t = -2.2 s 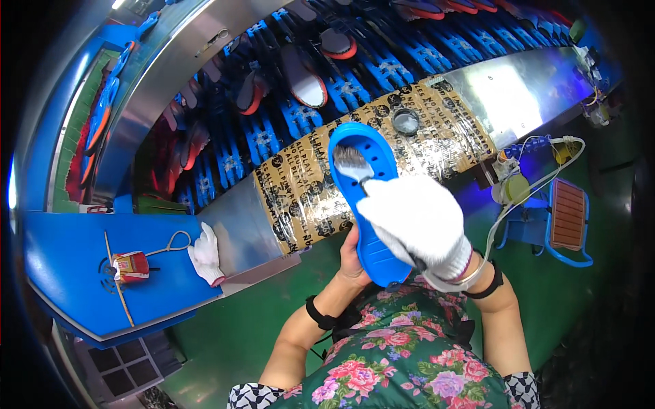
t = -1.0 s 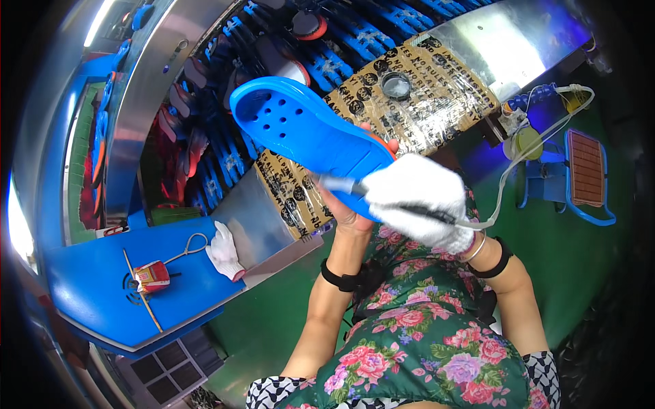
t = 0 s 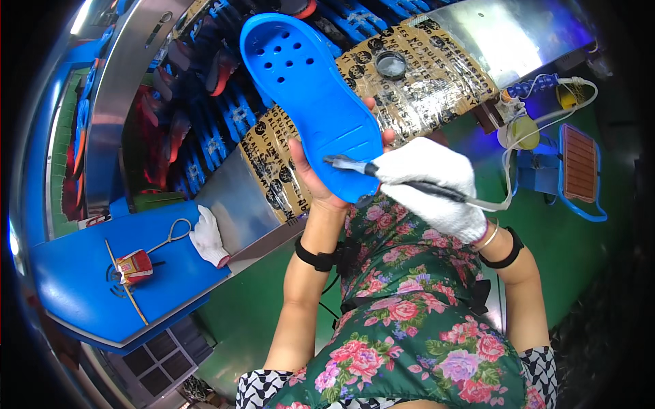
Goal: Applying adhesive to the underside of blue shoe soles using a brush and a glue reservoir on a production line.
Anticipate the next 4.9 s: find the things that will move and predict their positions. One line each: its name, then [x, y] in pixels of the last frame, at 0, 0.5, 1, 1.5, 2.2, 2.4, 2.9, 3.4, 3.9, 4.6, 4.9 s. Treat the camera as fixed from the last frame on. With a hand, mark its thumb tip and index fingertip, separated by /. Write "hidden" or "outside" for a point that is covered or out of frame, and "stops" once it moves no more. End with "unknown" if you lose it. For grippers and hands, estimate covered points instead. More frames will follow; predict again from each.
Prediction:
glue brush with feed tube: [379, 172] [369, 224] [377, 221] [362, 224] [379, 72] [373, 188] [386, 129] [386, 124] [410, 110] [413, 101] [413, 97]
blue shoe sole: [315, 110] [328, 114] [364, 116] [357, 108] [356, 128] [327, 121] [77, 82] [91, 71] stops
blue shoe sole: hidden hidden hidden hidden hidden hidden hidden hidden hidden [159, 53] [288, 105]
left hand: [282, 137]/[356, 98] [280, 142]/[361, 100] [291, 126]/[380, 115] [286, 120]/[371, 107] [318, 138]/[376, 128] [285, 138]/[343, 117] [55, 141]/[81, 73] outside outside [205, 66]/[163, 66] [300, 125]/[317, 95]
right hand: [384, 203]/[378, 187] [383, 232]/[377, 220] [393, 233]/[389, 225] [375, 238]/[370, 228] [391, 92]/[382, 79] [385, 199]/[380, 184] [397, 132]/[393, 114] [397, 124]/[393, 112] [417, 110]/[413, 100] [424, 103]/[420, 91] [435, 100]/[427, 79]

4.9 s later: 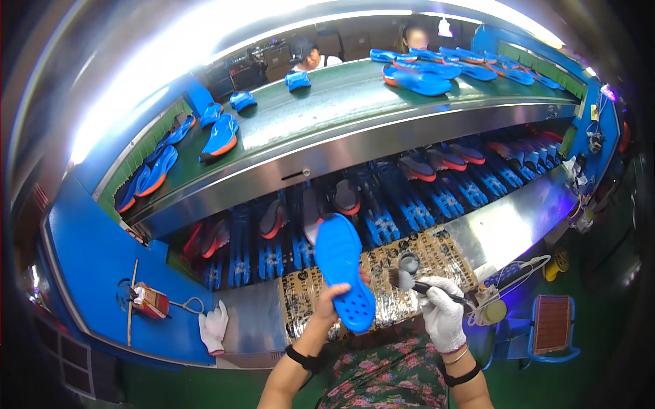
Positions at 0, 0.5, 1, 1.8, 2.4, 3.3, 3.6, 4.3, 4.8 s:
glue brush with feed tube: [422, 287] [385, 303] [375, 309] [372, 329] [367, 342] [373, 344] [374, 347] [372, 353] [371, 361]
blue shoe sole: [344, 271] [374, 324] [378, 320] [361, 319] [357, 310] [346, 296] [347, 296] [370, 306] [379, 313]
left hand: [346, 286]/[359, 270] [333, 307]/[378, 297] [341, 314]/[375, 303] [327, 314]/[364, 307] [311, 304]/[373, 303] [296, 295]/[353, 281] [298, 287]/[356, 279] [332, 275]/[387, 291] [361, 276]/[390, 305]
right hand: [433, 290]/[432, 278] [389, 312]/[391, 301] [376, 331]/[371, 318] [381, 343]/[379, 333] [374, 355]/[371, 345] [375, 360]/[375, 351] [379, 360]/[379, 353] [377, 370]/[374, 361] [378, 369]/[373, 363]

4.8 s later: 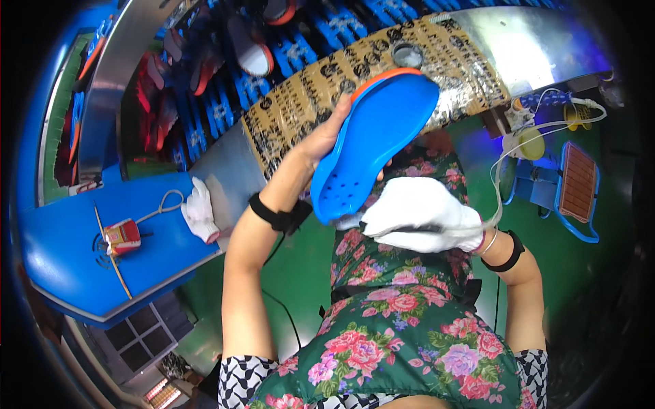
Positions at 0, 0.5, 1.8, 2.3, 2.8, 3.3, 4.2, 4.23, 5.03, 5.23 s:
glue brush with feed tube: [368, 225] [399, 156] [361, 126] [359, 168] [365, 152] [368, 184] [370, 228] [372, 220] [371, 220] [380, 201]
blue shoe sole: [370, 143] [324, 115] [368, 148] [344, 136] [318, 116] [303, 107] [340, 99] [342, 99] [395, 121] [399, 118]
left hand: [330, 90]/[388, 126] [290, 114]/[312, 97] [338, 171]/[381, 147] [328, 157]/[377, 130] [300, 142]/[357, 101] [279, 132]/[342, 88] [286, 133]/[377, 98] [285, 133]/[381, 98] [324, 117]/[397, 127] [326, 120]/[401, 128]
right hand: [381, 236]/[371, 231] [407, 158]/[399, 145] [376, 169]/[356, 150] [380, 185]/[375, 166] [373, 192]/[371, 179] [380, 196]/[377, 183] [383, 228]/[382, 219] [385, 229]/[384, 218] [386, 243]/[376, 236] [395, 226]/[392, 214]

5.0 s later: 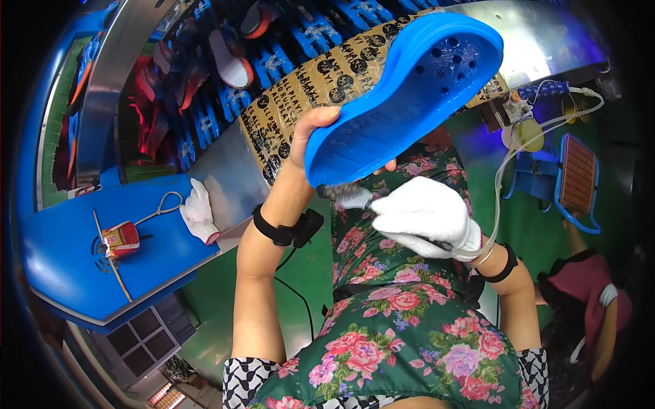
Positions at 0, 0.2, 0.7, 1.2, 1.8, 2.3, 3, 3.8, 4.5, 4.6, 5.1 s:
glue brush with feed tube: [374, 207] [382, 185] [362, 222] [371, 207] [387, 130] [423, 122] [385, 136] [410, 116] [427, 113] [428, 103] [407, 114]
blue shoe sole: [394, 107] [398, 104] [381, 90] [365, 90] [355, 109] [142, 110] [88, 45] stops
blue shoe sole: hidden hidden hidden hidden hidden hidden hidden hidden [155, 10] [207, 64] [394, 159]
left hand: [321, 102]/[396, 111] [324, 105]/[400, 112] [298, 99]/[394, 93] [305, 101]/[381, 95] [317, 113]/[378, 103] [109, 224]/[162, 80] [86, 62]/[43, 107] unknown
right hand: [389, 231]/[379, 222] [398, 212]/[395, 197] [378, 232]/[375, 221] [382, 217]/[377, 201] [395, 158]/[389, 147] [437, 131]/[434, 116] [391, 137]/[388, 126] [418, 118]/[413, 108] [431, 114]/[424, 103] [435, 107]/[428, 91] [415, 135]/[415, 108]

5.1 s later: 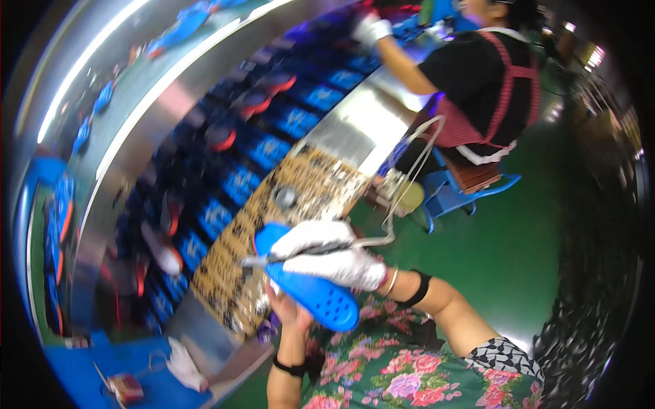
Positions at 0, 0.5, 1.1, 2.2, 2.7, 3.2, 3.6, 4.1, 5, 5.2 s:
glue brush with feed tube: [281, 258] [268, 246] [267, 280] [284, 298] [281, 306] [290, 308] [293, 303] [297, 326] [304, 268] [301, 264]
blue shoe sole: [305, 281] [291, 277] [282, 277] [260, 279] [242, 274] [243, 272] [249, 273] [272, 274] [235, 256] [248, 287]
left hand: [264, 283]/[291, 260] [249, 286]/[277, 251] [239, 294]/[268, 252] [220, 294]/[271, 258] [209, 292]/[256, 256] [200, 287]/[244, 250] [202, 276]/[252, 247] [225, 253]/[282, 245] [220, 258]/[232, 236] [217, 301]/[232, 274]
right hand: [291, 267]/[284, 252] [286, 262]/[276, 250] [288, 298]/[272, 293] [299, 305]/[292, 299] [296, 317]/[285, 313] [302, 315]/[295, 307] [305, 314]/[299, 308] [317, 339]/[302, 336] [312, 264]/[305, 257] [309, 258]/[303, 254]

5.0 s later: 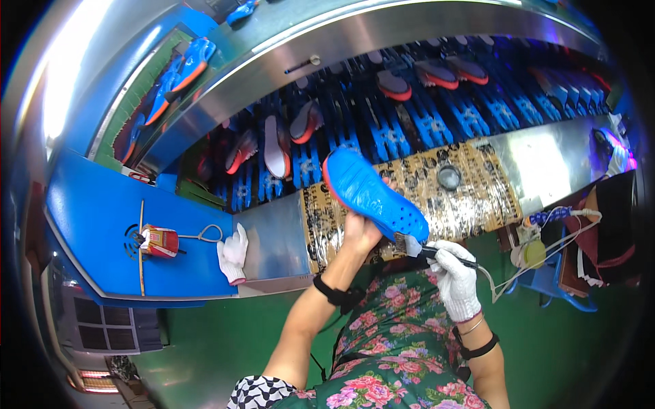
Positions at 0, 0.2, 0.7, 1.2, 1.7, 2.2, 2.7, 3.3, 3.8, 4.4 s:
glue brush with feed tube: [430, 253] [428, 247] [421, 238] [412, 227] [405, 251] [405, 247] [413, 267] [400, 287] [418, 269] [399, 299]
blue shoe sole: [374, 197] [366, 233] [394, 240] [402, 242] [388, 221] [377, 202] [374, 200] [389, 197] [405, 207] [429, 224]
left hand: [351, 188]/[375, 176] [320, 223]/[352, 210] [363, 256]/[416, 244] [376, 260]/[408, 247] [371, 243]/[412, 226] [357, 222]/[404, 200] [345, 210]/[411, 194] [355, 212]/[408, 198] [362, 206]/[406, 207] [376, 214]/[428, 228]
right hand: [441, 255]/[436, 244] [439, 247]/[436, 239] [427, 252]/[429, 238] [417, 263]/[406, 245] [415, 272]/[414, 256] [411, 270]/[410, 262] [417, 283]/[420, 271] [409, 297]/[411, 285] [422, 287]/[422, 278] [406, 319]/[401, 313]

